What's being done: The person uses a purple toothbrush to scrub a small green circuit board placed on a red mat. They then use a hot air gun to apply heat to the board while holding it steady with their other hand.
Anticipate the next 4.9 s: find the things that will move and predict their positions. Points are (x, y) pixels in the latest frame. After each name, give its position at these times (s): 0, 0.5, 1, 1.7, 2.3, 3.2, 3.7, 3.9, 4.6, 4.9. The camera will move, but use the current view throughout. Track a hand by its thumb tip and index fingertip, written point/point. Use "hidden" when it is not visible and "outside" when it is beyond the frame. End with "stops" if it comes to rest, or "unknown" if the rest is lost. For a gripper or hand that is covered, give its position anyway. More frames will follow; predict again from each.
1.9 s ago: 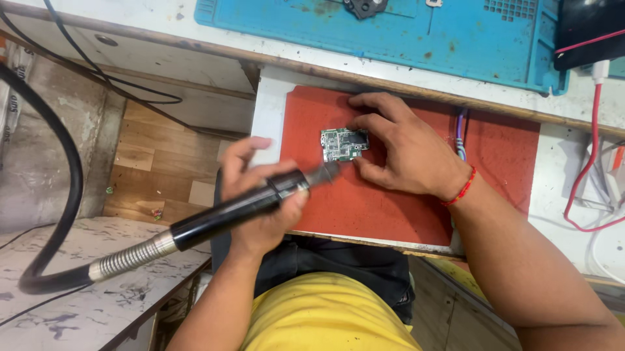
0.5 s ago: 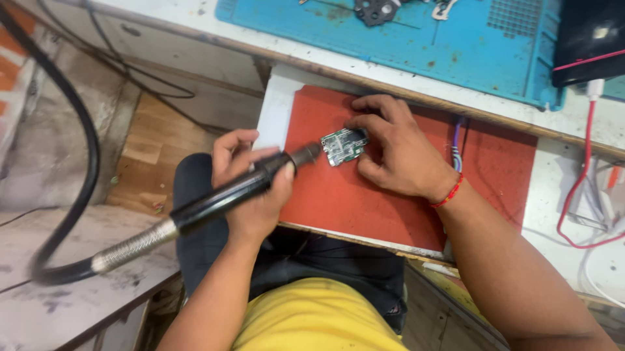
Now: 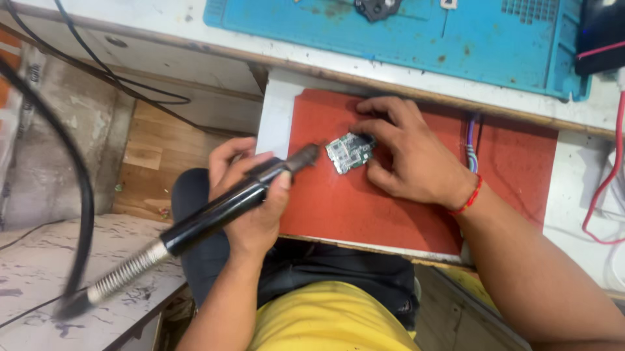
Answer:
black hot air gun: (213, 216) (222, 216) (227, 220) (238, 222) (220, 215) (218, 217) (211, 217) (221, 220) (224, 216) (233, 221)
small green circuit board: (349, 152) (343, 151) (342, 155) (338, 154) (342, 157) (351, 150) (352, 150) (350, 151) (342, 149) (336, 150)
left hand: (294, 180)/(275, 160) (301, 182)/(284, 163) (309, 187)/(289, 161) (323, 192)/(302, 163) (309, 183)/(288, 155) (307, 185)/(290, 163) (301, 187)/(285, 163) (305, 185)/(285, 164) (308, 186)/(288, 162) (315, 187)/(294, 162)
right hand: (375, 161)/(352, 126) (368, 164)/(349, 130) (364, 171)/(350, 127) (367, 161)/(350, 131) (370, 161)/(352, 133) (376, 161)/(354, 129) (376, 161)/(355, 129) (375, 160)/(355, 129) (364, 164)/(355, 123) (372, 167)/(352, 129)

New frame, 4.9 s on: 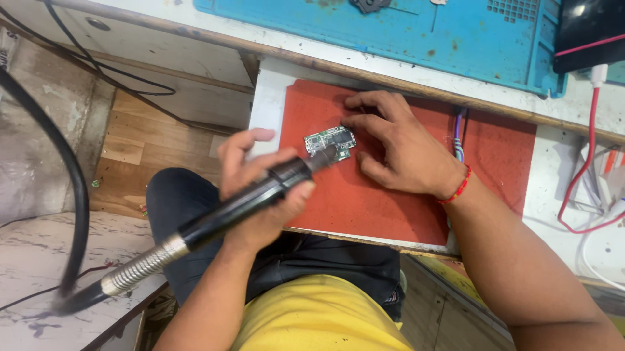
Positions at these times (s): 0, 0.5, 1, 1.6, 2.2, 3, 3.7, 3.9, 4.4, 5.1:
black hot air gun: (227, 214) (239, 217) (225, 216) (221, 216) (226, 216) (241, 211) (222, 214) (224, 214) (225, 217) (214, 211)
small green circuit board: (330, 143) (330, 149) (329, 148) (335, 145) (334, 150) (333, 149) (333, 151) (337, 147) (335, 144) (344, 147)
left hand: (310, 180)/(289, 155) (321, 189)/(297, 159) (315, 180)/(290, 154) (309, 184)/(287, 158) (312, 178)/(289, 153) (329, 187)/(303, 154) (312, 180)/(287, 153) (317, 177)/(289, 151) (310, 185)/(290, 161) (299, 178)/(281, 158)

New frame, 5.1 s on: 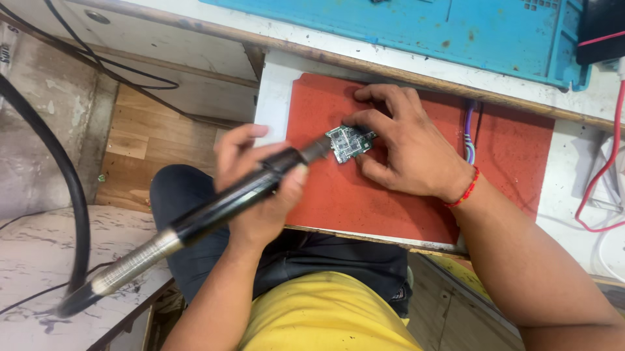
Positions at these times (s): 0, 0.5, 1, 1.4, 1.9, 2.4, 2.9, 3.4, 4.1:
black hot air gun: (219, 208) (230, 212) (234, 217) (221, 209) (229, 213) (233, 216) (238, 220) (229, 210) (225, 210)
small green circuit board: (350, 142) (349, 141) (349, 141) (350, 139) (350, 138) (343, 140) (336, 141) (338, 145) (340, 146)
left hand: (305, 175)/(286, 153) (314, 178)/(292, 154) (322, 184)/(298, 157) (309, 174)/(287, 154) (316, 179)/(293, 156) (318, 184)/(294, 154) (323, 185)/(298, 157) (321, 181)/(297, 154) (316, 177)/(290, 152)
right hand: (366, 159)/(350, 120) (366, 162)/(348, 124) (366, 161)/(349, 124) (364, 158)/(348, 119) (375, 156)/(352, 116) (373, 148)/(356, 118) (364, 150)/(355, 118) stops

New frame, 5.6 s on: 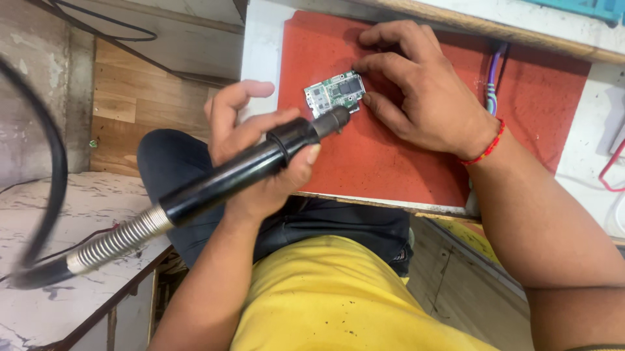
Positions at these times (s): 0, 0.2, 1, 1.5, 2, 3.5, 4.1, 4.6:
black hot air gun: (215, 185) (198, 178) (219, 169) (229, 179) (227, 180) (221, 179) (257, 151) outside
small green circuit board: (334, 95) (338, 97) (335, 92) (332, 96) (333, 95) (334, 98) (317, 96) (343, 103)
left hand: (317, 133)/(290, 108) (292, 137)/(274, 109) (312, 132)/(289, 110) (323, 139)/(296, 112) (318, 142)/(294, 115) (317, 143)/(289, 115) (266, 169)/(245, 119) outside
right hand: (369, 98)/(359, 64) (373, 100)/(361, 67) (370, 100)/(357, 66) (368, 101)/(357, 67) (367, 100)/(356, 67) (367, 100)/(353, 65) (339, 139)/(330, 81) (364, 99)/outside

